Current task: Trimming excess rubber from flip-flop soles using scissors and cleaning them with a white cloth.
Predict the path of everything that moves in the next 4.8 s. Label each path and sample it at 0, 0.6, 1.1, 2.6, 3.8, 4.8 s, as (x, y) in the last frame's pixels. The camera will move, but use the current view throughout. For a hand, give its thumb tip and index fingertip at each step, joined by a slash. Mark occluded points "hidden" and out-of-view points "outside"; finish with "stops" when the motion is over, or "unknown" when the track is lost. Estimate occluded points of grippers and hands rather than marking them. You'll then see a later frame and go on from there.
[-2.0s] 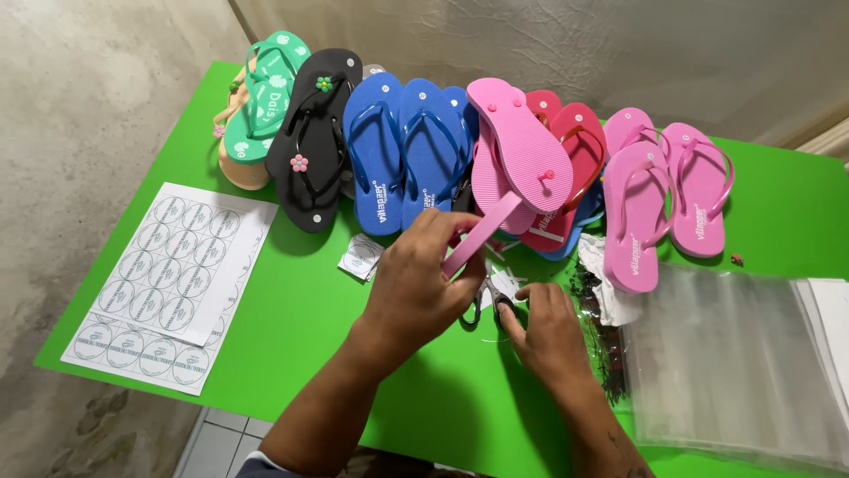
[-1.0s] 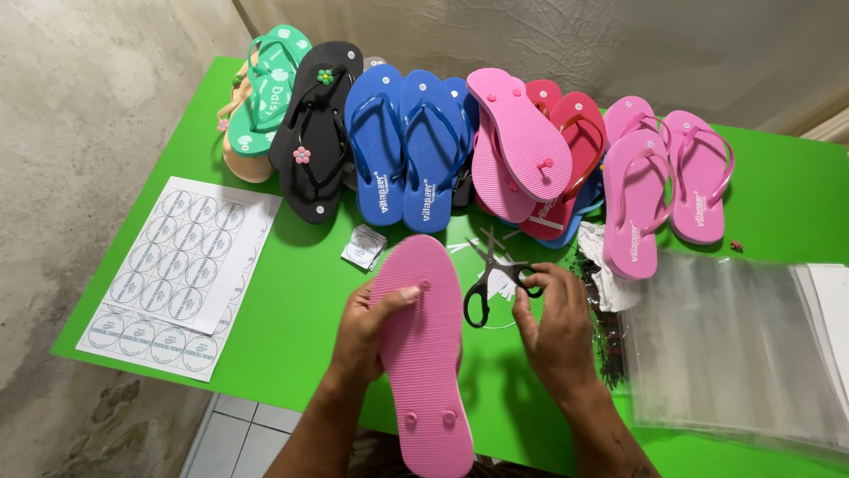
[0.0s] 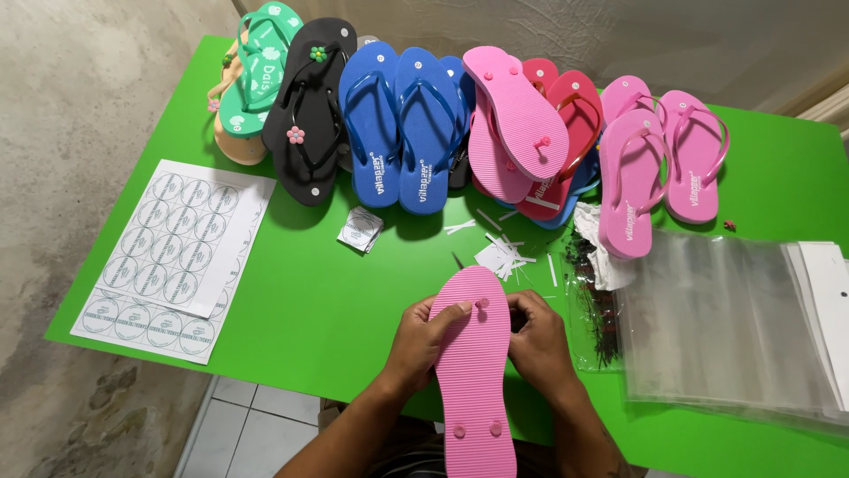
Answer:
pink flip-flop: (474, 374) (433, 304) (448, 302) (454, 346) (475, 320) (503, 303)
black-handled scissors: (504, 309) (522, 326) (499, 346) (533, 317) (568, 331) (588, 327)
left hand: (468, 306)/(474, 307) (457, 312)/(427, 291) (468, 309)/(445, 297) (449, 295)/(441, 274) (497, 312)/(507, 297) (522, 333)/(505, 287)
right hand: (486, 329)/(490, 309) (504, 339)/(517, 338) (479, 374)/(508, 359) (502, 334)/(501, 320) (518, 331)/(525, 322) (540, 322)/(549, 311)

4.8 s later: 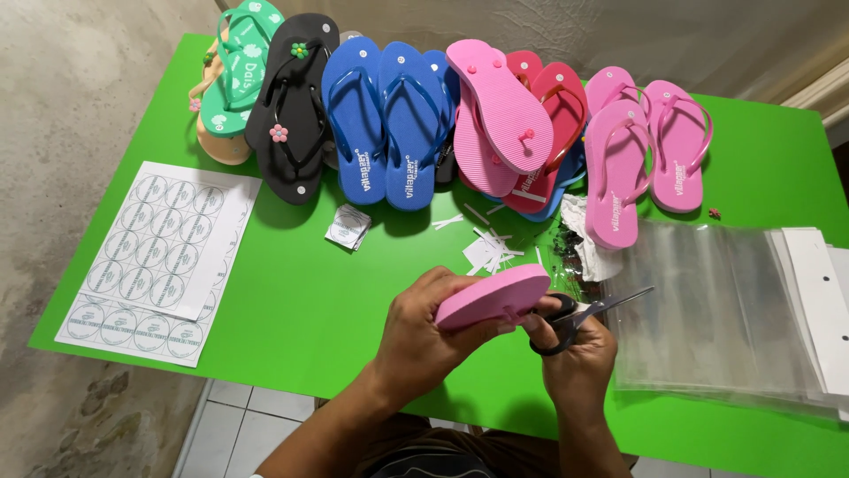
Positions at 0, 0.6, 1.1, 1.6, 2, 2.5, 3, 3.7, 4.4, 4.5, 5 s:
pink flip-flop: (490, 297) (467, 297) (472, 301) (469, 303) (467, 303) (463, 300) (462, 298) (461, 292) (457, 325) (458, 333) (473, 359)
black-handled scissors: (574, 319) (560, 337) (554, 342) (544, 346) (542, 344) (542, 338) (517, 340) (497, 334) (553, 319) (550, 321) (532, 319)
left hand: (508, 327)/(491, 281) (503, 298)/(488, 269) (498, 305)/(491, 275) (490, 304)/(483, 277) (485, 302)/(480, 276) (486, 299)/(475, 271) (482, 299)/(470, 269) (479, 290)/(467, 262) (453, 264)/(458, 243) (449, 260)/(459, 246) (384, 236)/(437, 218)
right hand: (529, 315)/(538, 304) (552, 371)/(583, 363) (547, 376)/(582, 365) (538, 377)/(581, 372) (536, 376)/(578, 366) (540, 361)/(575, 358) (502, 358)/(540, 355) (475, 349)/(503, 351) (528, 332)/(525, 320) (518, 331)/(524, 319) (494, 338)/(499, 325)

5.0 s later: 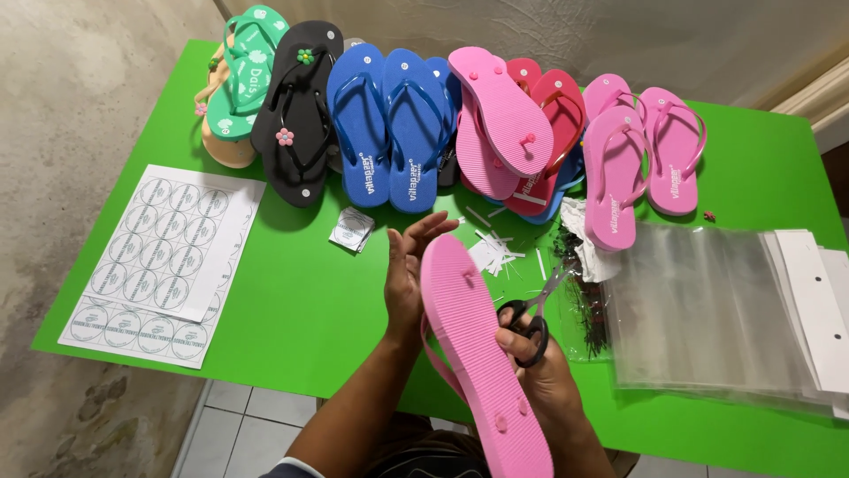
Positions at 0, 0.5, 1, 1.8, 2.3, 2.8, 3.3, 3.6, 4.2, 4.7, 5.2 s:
pink flip-flop: (478, 356) (463, 354) (473, 353) (473, 351) (453, 355) (455, 356) (455, 358) (451, 358) stops
black-handled scissors: (535, 316) (507, 323) (494, 347) (491, 345) (496, 345) (497, 349) stops
left hand: (390, 235)/(442, 218) (435, 207)/(460, 257) (437, 217)/(463, 263) (438, 224)/(464, 268) (453, 223)/(460, 267) (452, 225)/(462, 270) (457, 230)/(465, 271) (460, 230)/(466, 273) (466, 231)/(468, 274) stops
right hand: (498, 335)/(502, 322) (481, 334)/(476, 336) (492, 362)/(490, 387) (487, 356)/(484, 384) (494, 361)/(492, 381) (497, 360)/(497, 389) (497, 360)/(503, 388) (503, 364)/(502, 386) (509, 361)/(517, 384) (505, 365)/(514, 393) (502, 364)/(516, 387)

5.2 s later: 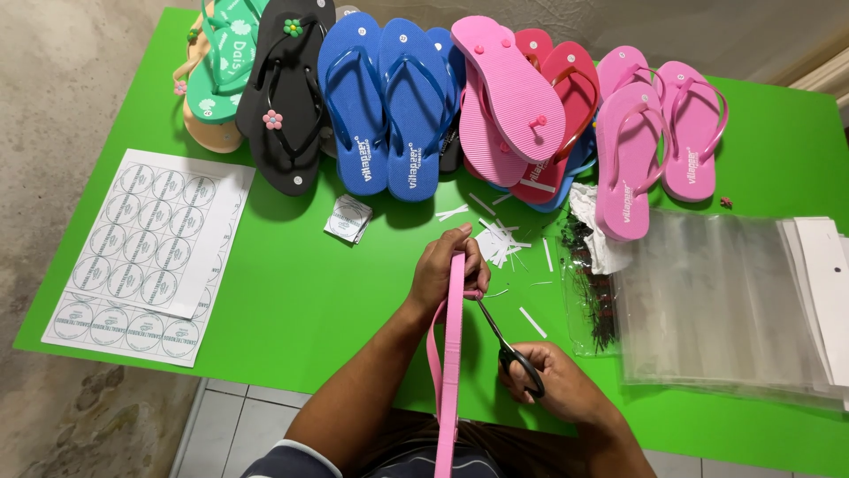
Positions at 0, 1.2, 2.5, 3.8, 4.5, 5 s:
pink flip-flop: (450, 364) (445, 335) (534, 231) (428, 229) (398, 244) (388, 245)
black-handled scissors: (508, 351) (526, 346) (605, 305) (519, 323) (492, 347) (491, 346)
left hand: (471, 227)/(472, 272) (381, 206)/(420, 234) (520, 291)/(519, 271) (417, 243)/(447, 219) (417, 292)/(401, 232) (411, 291)/(402, 226)
right hand: (507, 367)/(521, 389) (495, 381)/(505, 354) (557, 311)/(585, 300) (495, 344)/(514, 342) (479, 378)/(524, 373) (490, 371)/(521, 378)

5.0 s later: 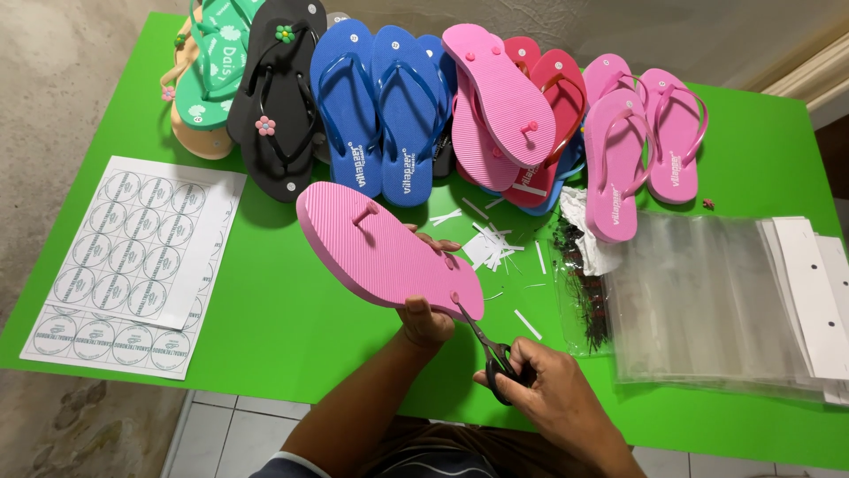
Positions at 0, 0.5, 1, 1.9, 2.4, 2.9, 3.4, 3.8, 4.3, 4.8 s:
pink flip-flop: (387, 254) (389, 252) (392, 263) (385, 257) (403, 277) (421, 254) (496, 249) (475, 256) (510, 282) (522, 293)
black-handled scissors: (490, 352) (491, 353) (492, 353) (494, 349) (497, 332) (518, 326) (573, 309) (579, 290) (578, 247) (584, 248)
left hand: (411, 298)/(400, 234) (408, 294)/(397, 232) (431, 313)/(404, 242) (412, 307)/(397, 237) (435, 306)/(410, 241) (464, 302)/(423, 231) (531, 310)/(446, 228) (500, 279)/(458, 210) (544, 312)/(494, 220) (541, 308)/(520, 235)
right hand: (489, 376)/(521, 383) (478, 383)/(520, 376) (483, 387)/(531, 384) (491, 373)/(521, 375) (483, 359)/(524, 362) (508, 339)/(524, 357) (557, 325)/(541, 331) (553, 299)/(543, 306) (541, 254)/(554, 235) (556, 253)/(562, 243)

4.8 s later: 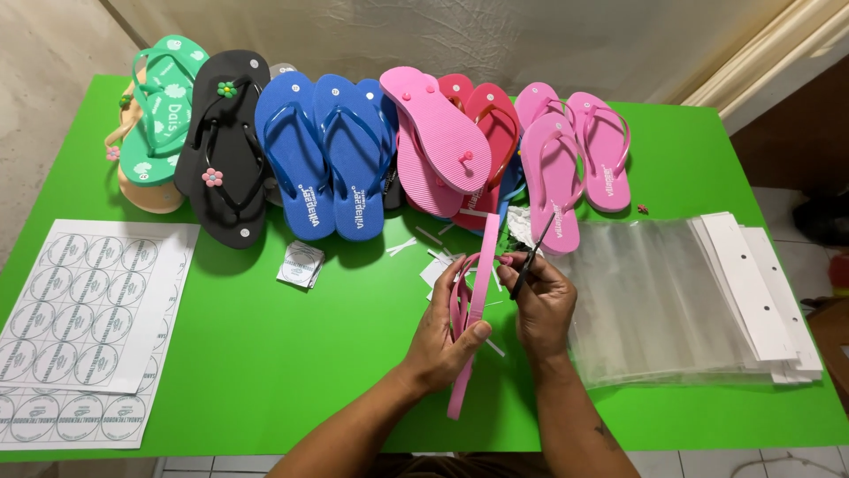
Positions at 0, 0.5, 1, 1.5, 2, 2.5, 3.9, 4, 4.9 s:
pink flip-flop: (474, 312) (462, 325) (437, 324) (432, 322) (419, 208) (402, 198) (456, 272) (455, 277) (373, 190)
black-handled scissors: (528, 262) (516, 274) (541, 270) (523, 266) (535, 247) (528, 240) (519, 182) (512, 184) (433, 292)
left hand: (487, 324)/(465, 256) (478, 305)/(478, 264) (431, 264)/(439, 262) (425, 249)/(431, 249) (439, 219)/(416, 175) (444, 198)/(426, 160) (473, 197)/(457, 181) (462, 200)/(455, 187) (286, 120)/(288, 136)
right hand: (503, 269)/(508, 259) (483, 280)/(497, 273) (527, 266)/(504, 280) (500, 267)/(500, 282) (518, 269)/(534, 275) (521, 272)/(547, 251) (508, 212)/(507, 205) (496, 218)/(500, 212) (450, 295)/(461, 289)

